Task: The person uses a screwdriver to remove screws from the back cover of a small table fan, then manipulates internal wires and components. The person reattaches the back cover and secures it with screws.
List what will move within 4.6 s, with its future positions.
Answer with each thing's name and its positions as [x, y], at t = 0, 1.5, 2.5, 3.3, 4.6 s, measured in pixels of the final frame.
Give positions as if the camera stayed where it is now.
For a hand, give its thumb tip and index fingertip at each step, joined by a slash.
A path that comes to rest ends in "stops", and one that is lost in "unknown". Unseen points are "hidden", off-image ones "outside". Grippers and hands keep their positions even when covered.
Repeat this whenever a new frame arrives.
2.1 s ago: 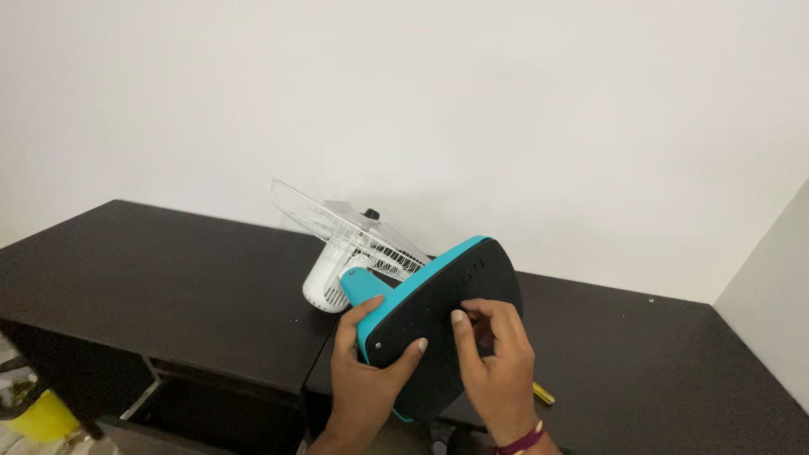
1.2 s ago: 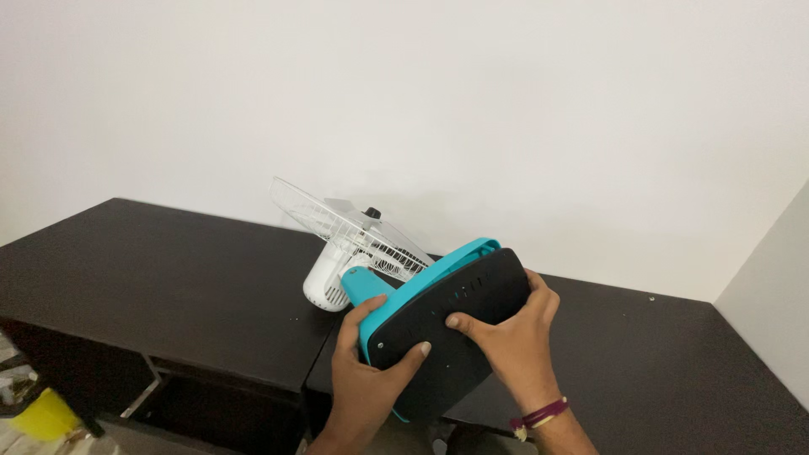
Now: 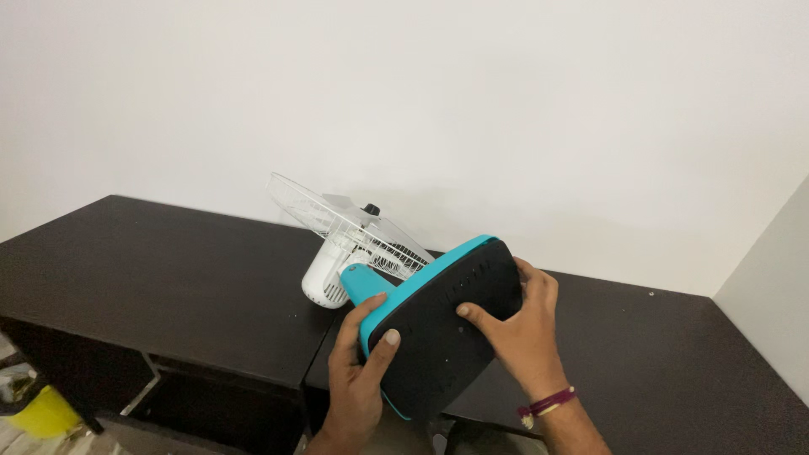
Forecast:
teal and white table fan: [377, 281] [375, 281] [372, 284] [373, 286] [358, 290]
black fan base cover: [442, 326] [443, 323] [449, 329] [458, 329] [468, 329]
left hand: [389, 332]/[386, 304] [391, 325]/[379, 297] [414, 343]/[385, 300] [416, 343]/[393, 305] [417, 353]/[402, 308]
right hand: [461, 308]/[516, 265] [498, 305]/[516, 289] [509, 310]/[521, 297] [516, 307]/[527, 295] [517, 305]/[524, 298]

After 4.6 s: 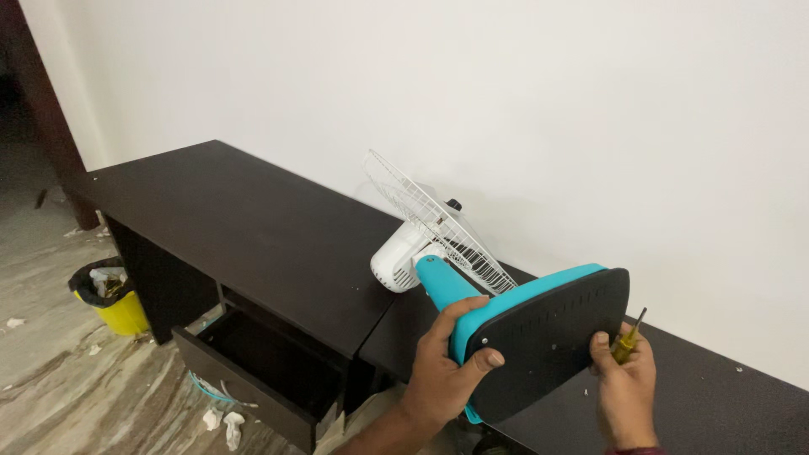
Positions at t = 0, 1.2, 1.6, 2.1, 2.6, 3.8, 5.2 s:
black fan base cover: [546, 343] [549, 344] [548, 343] [547, 340] [538, 343] [542, 322] [541, 319]
yellow-handled screwdriver: [626, 341] [623, 341] [622, 338] [622, 337] [618, 341] [532, 339] [523, 360]
left hand: [503, 353]/[489, 304] [504, 351]/[494, 307] [504, 348]/[496, 306] [497, 343]/[495, 306] [489, 334]/[488, 300] [487, 324]/[486, 295] [489, 322]/[495, 300]
right hand: [599, 331]/[605, 326] [601, 334]/[603, 327] [598, 332]/[601, 327] [597, 330]/[604, 325] [598, 326]/[633, 326] [533, 346]/[543, 333] [516, 384]/[520, 357]

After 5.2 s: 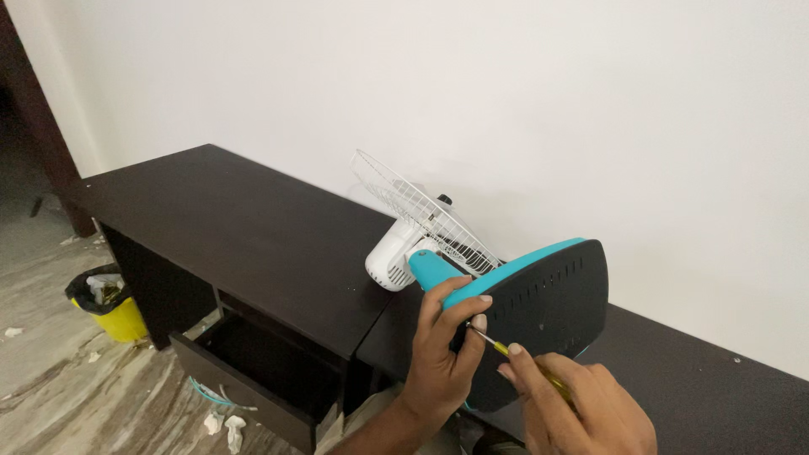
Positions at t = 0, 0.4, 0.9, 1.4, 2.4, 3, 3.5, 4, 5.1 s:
left hand: [482, 322]/[487, 300] [485, 323]/[489, 302] [489, 324]/[491, 303] [500, 333]/[492, 305] stops
right hand: [511, 383]/[513, 356] [512, 384]/[513, 361] [505, 381]/[516, 366] [515, 383]/[527, 363] [509, 379]/[527, 359] [505, 378]/[521, 366] [508, 372]/[518, 360] [505, 385]/[520, 372] [522, 378]/[521, 370]

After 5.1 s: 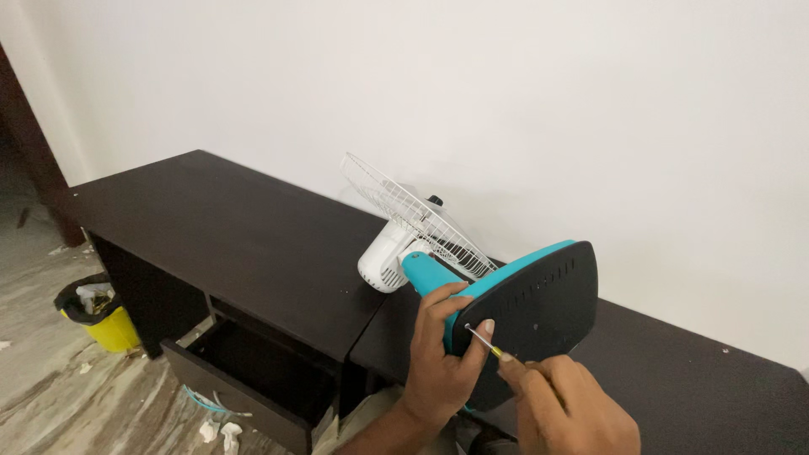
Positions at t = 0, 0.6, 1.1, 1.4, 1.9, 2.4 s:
yellow-handled screwdriver: [507, 359] [508, 360] [505, 360] [516, 353] [495, 346] [472, 337]
right hand: [513, 374]/[512, 366] [519, 374]/[514, 362] [502, 371]/[513, 350] [507, 357]/[515, 342] [474, 341]/[483, 332] [479, 342]/[483, 330]

